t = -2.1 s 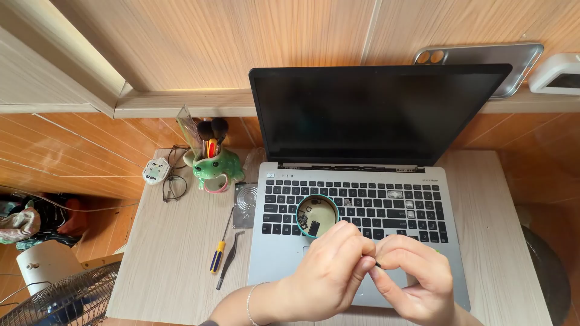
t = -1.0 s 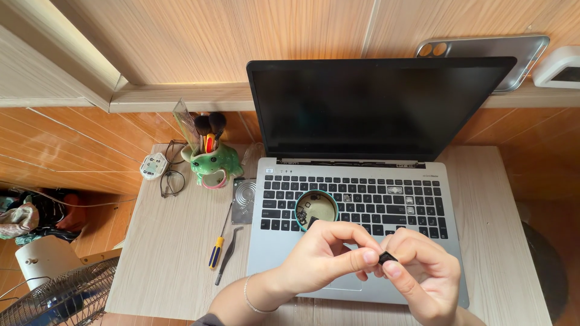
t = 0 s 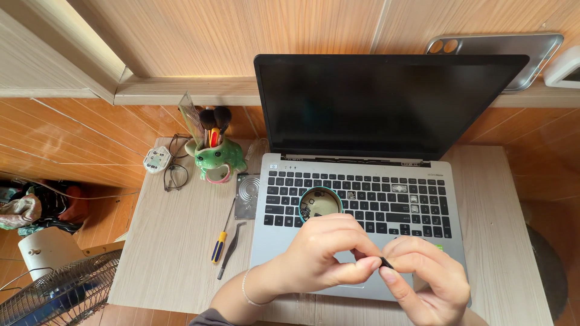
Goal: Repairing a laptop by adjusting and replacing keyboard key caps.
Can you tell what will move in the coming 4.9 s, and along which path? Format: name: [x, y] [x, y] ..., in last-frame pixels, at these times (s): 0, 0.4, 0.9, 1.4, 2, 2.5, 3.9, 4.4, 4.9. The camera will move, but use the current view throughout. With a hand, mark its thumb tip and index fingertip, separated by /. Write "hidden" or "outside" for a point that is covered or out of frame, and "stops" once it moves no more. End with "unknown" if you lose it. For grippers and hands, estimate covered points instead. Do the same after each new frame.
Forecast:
black square key cap: [386, 263] [387, 262] [384, 257] [386, 252] [383, 251] [379, 239] [378, 235] [392, 242] [383, 264]
left hand: [377, 264]/[375, 259] [374, 263]/[376, 259] [371, 257]/[370, 257] [377, 256]/[378, 251] [378, 256]/[372, 249] [372, 243]/[369, 241] [372, 235]/[367, 239] [358, 237]/[352, 224] [375, 273]/[383, 256]
right hand: [383, 268]/[388, 266] [384, 271]/[387, 268] [389, 263]/[391, 260] [389, 256]/[393, 255] [387, 256]/[397, 261] [387, 250]/[382, 244] [383, 244]/[388, 221] [406, 254]/[384, 234] [393, 269]/[373, 251]

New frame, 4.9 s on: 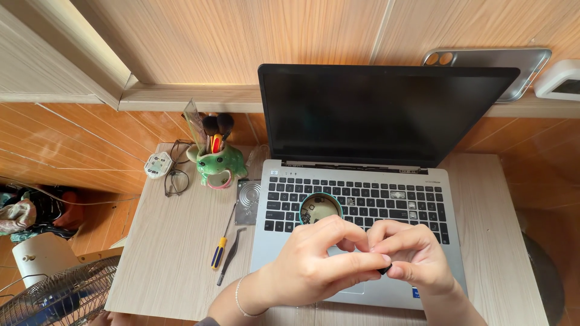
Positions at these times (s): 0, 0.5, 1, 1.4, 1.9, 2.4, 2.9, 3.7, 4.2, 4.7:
round teal tin of key parts: [320, 210] [320, 210] [320, 210] [322, 200] [301, 190] [292, 190] stops
black square key cap: [384, 268] [387, 275] [404, 257] [385, 222] [367, 216] hidden hidden [412, 206] [410, 206] hidden
left hand: [378, 276]/[385, 259] [384, 290]/[384, 260] [361, 263]/[355, 224] [336, 235]/[338, 200] [314, 207]/[303, 169] [306, 205]/[290, 167] [295, 199]/[276, 169] stops
right hand: [394, 273]/[375, 256] [401, 276]/[381, 274] [421, 257]/[393, 258] [383, 225]/[391, 212] [366, 220]/[375, 212] [415, 197]/[417, 187] [419, 216]/[409, 205] [417, 212]/[416, 202] [414, 214]/[413, 205] [406, 223]/[412, 205]

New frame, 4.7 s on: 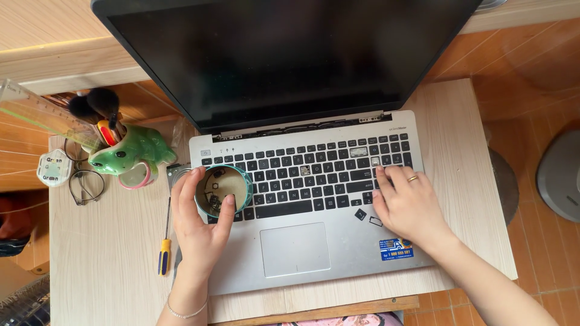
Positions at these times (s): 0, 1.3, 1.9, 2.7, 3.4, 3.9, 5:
left hand: [229, 196]/[197, 170] [231, 197]/[204, 171] [231, 198]/[206, 172] [232, 197]/[208, 172] stops
right hand: [376, 193]/[380, 171] [377, 174]/[378, 164] [384, 184]/[377, 174] [384, 179]/[376, 174] [375, 194]/[377, 172] [385, 183]/[380, 171] [386, 179]/[384, 169]

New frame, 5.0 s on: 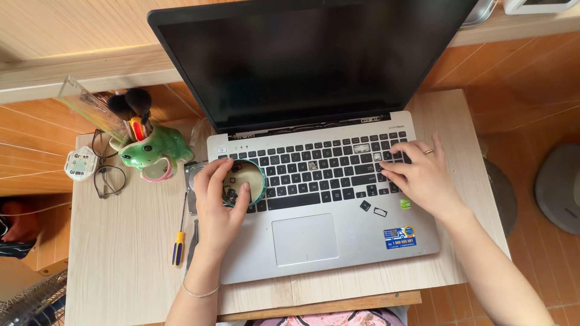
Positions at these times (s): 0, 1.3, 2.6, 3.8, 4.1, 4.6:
round teal tin of key parts: [241, 183] [240, 185] [245, 180] [283, 208] [273, 212] [276, 211]
black square key cap: [365, 206] [365, 206] [365, 206] [317, 192] [323, 199] [317, 260]
left hand: [246, 184]/[230, 162] [237, 183]/[223, 162] [264, 197]/[225, 153] [287, 240]/[283, 195] [284, 255]/[268, 197] [307, 276]/[301, 252]
right hand: [386, 176]/[384, 167] [396, 179]/[381, 170] [413, 191]/[406, 180] [321, 193]/[319, 188] [329, 197]/[321, 197] [326, 243]/[308, 243]

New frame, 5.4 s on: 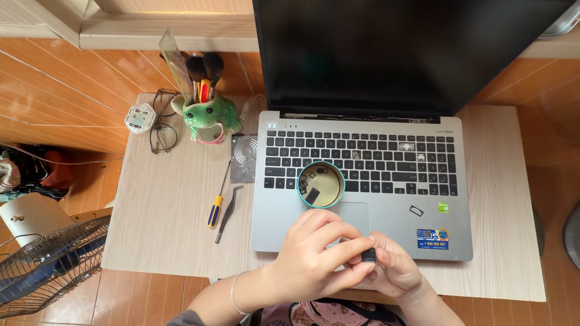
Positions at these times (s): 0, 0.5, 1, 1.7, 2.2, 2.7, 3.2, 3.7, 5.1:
black square key cap: [368, 255] [425, 198] [437, 174] [438, 174] [428, 174] [421, 175] [418, 174] [416, 174] [423, 149]
left hand: [365, 265]/[369, 240] [299, 194]/[302, 180] [302, 181]/[298, 178] [305, 183]/[301, 179] [320, 173]/[319, 170] [327, 180]/[335, 178] [329, 181]/[327, 177] [307, 189]/[299, 183] [371, 234]/[380, 227]
right hand: [384, 251]/[362, 261] [436, 201]/[410, 202] [452, 176]/[429, 176] [452, 175]/[431, 176] [441, 176]/[420, 179] [435, 176]/[414, 177] [430, 175]/[409, 173] [430, 175]/[409, 178] [426, 150]/[436, 148]

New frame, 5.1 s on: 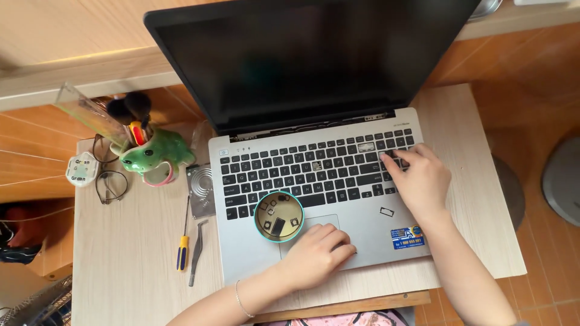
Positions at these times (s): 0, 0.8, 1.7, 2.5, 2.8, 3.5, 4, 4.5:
right hand: [385, 157]/[395, 153] [385, 159]/[382, 152] stops

